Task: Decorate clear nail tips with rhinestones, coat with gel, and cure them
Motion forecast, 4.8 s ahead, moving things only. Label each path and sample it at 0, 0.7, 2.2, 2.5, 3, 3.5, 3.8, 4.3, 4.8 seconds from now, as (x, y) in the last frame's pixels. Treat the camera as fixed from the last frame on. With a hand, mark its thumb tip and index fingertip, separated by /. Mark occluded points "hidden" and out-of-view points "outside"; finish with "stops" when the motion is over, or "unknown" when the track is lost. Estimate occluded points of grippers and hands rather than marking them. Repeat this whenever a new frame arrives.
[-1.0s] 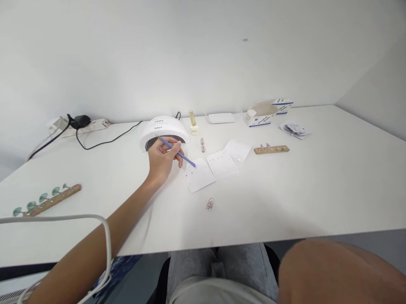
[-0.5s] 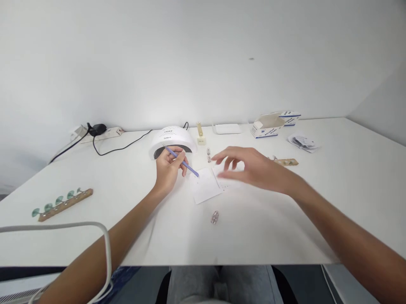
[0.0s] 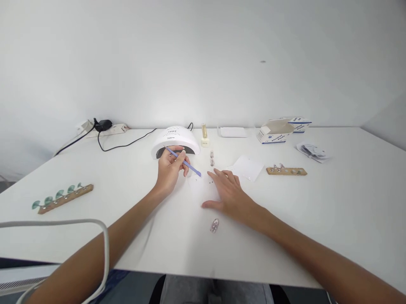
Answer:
purple tweezers: (183, 161) (192, 172) (202, 179) stops
white nail sticker sheet: (207, 187) (204, 196) (211, 175) (211, 176) (211, 177) (211, 180) stops
left hand: (187, 152)/(183, 149) (197, 163)/(194, 160) (207, 179)/(205, 183) (206, 178)/(204, 182) (205, 179)/(203, 183) stops
right hand: (202, 203)/(207, 174) (206, 202)/(206, 174) (219, 172)/(212, 175) (219, 172)/(213, 176) (218, 174)/(214, 178) (218, 173)/(213, 179) (218, 174)/(215, 183) (218, 174)/(223, 187) (217, 173)/(223, 187)

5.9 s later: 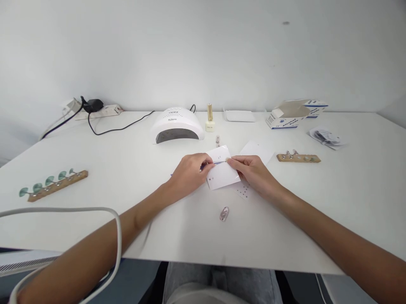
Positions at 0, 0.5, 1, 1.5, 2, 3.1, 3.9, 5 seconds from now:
purple tweezers: (203, 166) (202, 166) (200, 159) (200, 159) (205, 163) (208, 172) (208, 173) (204, 171)
white nail sticker sheet: (222, 167) (225, 164) (215, 172) stops
nail tip on small stand: (225, 214) (225, 214) (225, 214) (224, 212) (233, 178) (238, 173) stops
left hand: (213, 164)/(213, 167) (214, 163)/(214, 167) (211, 156)/(208, 161) (212, 155)/(209, 161) (215, 163)/(215, 166) (220, 174)/(218, 175) stops
right hand: (229, 159)/(228, 172) (231, 157)/(228, 164) (242, 194)/(233, 186) (223, 219)/(225, 216) (232, 181)/(230, 177) (234, 175)/(234, 175) stops

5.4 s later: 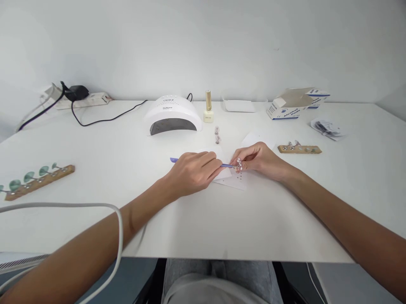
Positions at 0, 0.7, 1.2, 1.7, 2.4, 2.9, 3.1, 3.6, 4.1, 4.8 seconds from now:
purple tweezers: (204, 163) (205, 138) (205, 140) (209, 148) (210, 151) (211, 153) (207, 150) (201, 145) (211, 152) (204, 147)
nail tip on small stand: (239, 165) (238, 161) (237, 161) (239, 162) (239, 166) (239, 167) (239, 167) (237, 171) stops
left hand: (221, 165)/(218, 168) (210, 139)/(215, 136) (211, 133)/(200, 134) (218, 141)/(208, 144) (223, 148)/(214, 151) (223, 152)/(215, 153) (218, 148)/(210, 151) (213, 142)/(205, 147) (215, 143)/(206, 147) (216, 145)/(208, 150)
right hand: (235, 167)/(237, 169) (235, 165)/(236, 165) (235, 167)/(237, 166) (235, 168)/(236, 168) (236, 169)/(237, 169) (234, 169)/(236, 170) (234, 170)/(237, 172) (235, 172)/(238, 174) (234, 177)/(233, 172) (234, 178)/(234, 174)

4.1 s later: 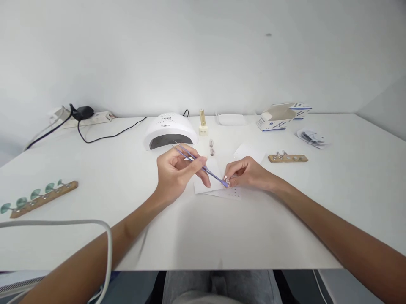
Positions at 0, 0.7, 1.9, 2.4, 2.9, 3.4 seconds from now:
purple tweezers: (202, 166) (196, 162) (190, 154) stops
nail tip on small stand: (226, 182) (227, 183) (269, 153) (296, 149) (290, 152) (291, 152)
left hand: (206, 158)/(198, 162) (207, 160)/(200, 164) (199, 148)/(191, 151) (200, 149)/(192, 153) (199, 151)/(194, 156) (199, 151)/(195, 157)
right hand: (226, 188)/(226, 183) (226, 189)/(226, 184) (271, 155)/(266, 151) (297, 150)/(297, 150) (290, 156)/(288, 153) (291, 155)/(289, 153)

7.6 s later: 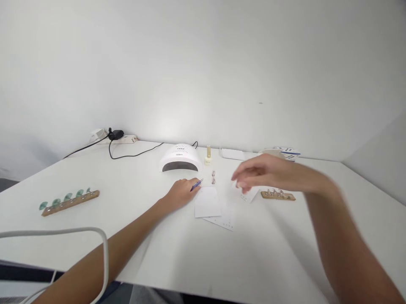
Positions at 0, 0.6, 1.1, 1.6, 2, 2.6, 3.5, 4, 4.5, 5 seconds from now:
purple tweezers: (195, 185) (195, 188) (202, 200) (199, 197) (198, 195) (192, 186) (200, 184) (198, 185) (200, 193) (202, 194)
white nail sticker sheet: (207, 202) (207, 202) (210, 207) (212, 205) (206, 195) (204, 192) (209, 198) (216, 190) (222, 192) (221, 194)
nail tip on small stand: (213, 181) (214, 181) (215, 178) (225, 216) (217, 232) stops
left hand: (201, 185)/(200, 186) (201, 187)/(200, 188) (210, 200)/(211, 203) (207, 194)/(211, 194) (206, 193)/(209, 192) (200, 180)/(203, 180) (209, 194)/(205, 184) (202, 185)/(202, 188) (207, 192)/(206, 194) (208, 193)/(206, 197)
right hand: (241, 179)/(238, 176) (216, 184)/(215, 183) (214, 180)/(214, 181) (225, 216)/(225, 218) (217, 236)/(216, 236) (231, 212)/(220, 199) (214, 193)/(213, 181) (223, 188)/(221, 185) (224, 187)/(221, 187) (224, 187)/(226, 190)

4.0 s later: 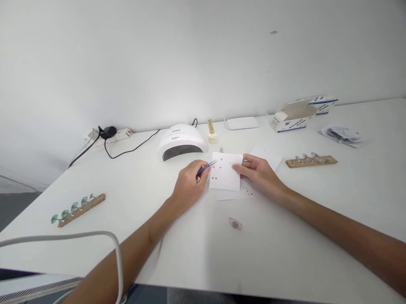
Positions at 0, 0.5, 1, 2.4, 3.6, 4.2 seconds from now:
purple tweezers: (202, 170) (206, 178) stops
white nail sticker sheet: (226, 171) (234, 172) (233, 174) (233, 176) stops
left hand: (207, 168)/(208, 172) (215, 176)/(215, 178) (216, 176)/(215, 181) stops
right hand: (233, 167)/(231, 163) (235, 165)/(231, 166) (234, 166)/(238, 168) (232, 167)/(233, 169) stops

